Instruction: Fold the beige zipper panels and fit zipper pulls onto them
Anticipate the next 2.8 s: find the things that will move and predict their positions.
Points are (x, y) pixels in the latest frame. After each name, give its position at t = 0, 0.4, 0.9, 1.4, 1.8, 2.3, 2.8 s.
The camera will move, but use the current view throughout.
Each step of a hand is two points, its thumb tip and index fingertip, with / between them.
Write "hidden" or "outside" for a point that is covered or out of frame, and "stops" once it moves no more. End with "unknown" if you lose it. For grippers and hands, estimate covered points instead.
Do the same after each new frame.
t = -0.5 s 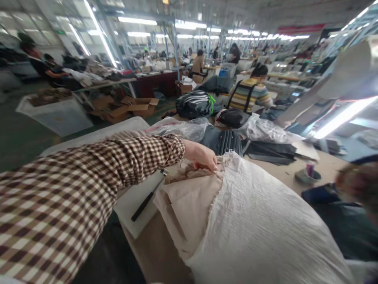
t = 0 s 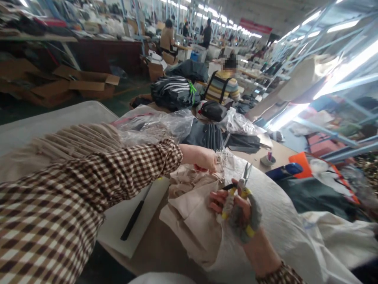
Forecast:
white woven sack: (269, 213) (277, 217) (279, 212) (254, 218) (259, 210) (282, 205) (273, 191)
scissors with yellow padded handles: (240, 193) (248, 199) (246, 214) (276, 187) (261, 185) (257, 187) (236, 182)
left hand: (213, 176)/(209, 174) (220, 180)/(219, 177) (230, 174)/(227, 179) (219, 161)/(221, 162) (221, 162)/(227, 163) (219, 164)/(220, 165) (229, 151)/(224, 149)
right hand: (236, 192)/(235, 178) (248, 195)/(237, 179) (259, 215)/(240, 203) (295, 186)/(262, 172) (266, 181)/(254, 172) (259, 182)/(248, 171) (251, 175)/(229, 176)

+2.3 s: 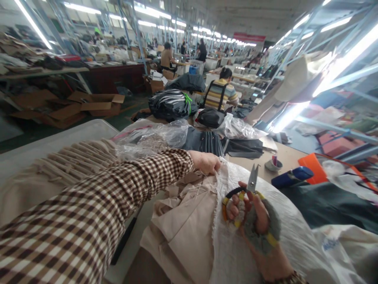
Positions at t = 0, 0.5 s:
white woven sack: (278, 221) (261, 206)
scissors with yellow padded handles: (249, 199) (222, 194)
left hand: (211, 174)/(212, 175) (219, 159)/(213, 157)
right hand: (251, 193)/(240, 180) (237, 186)/(214, 188)

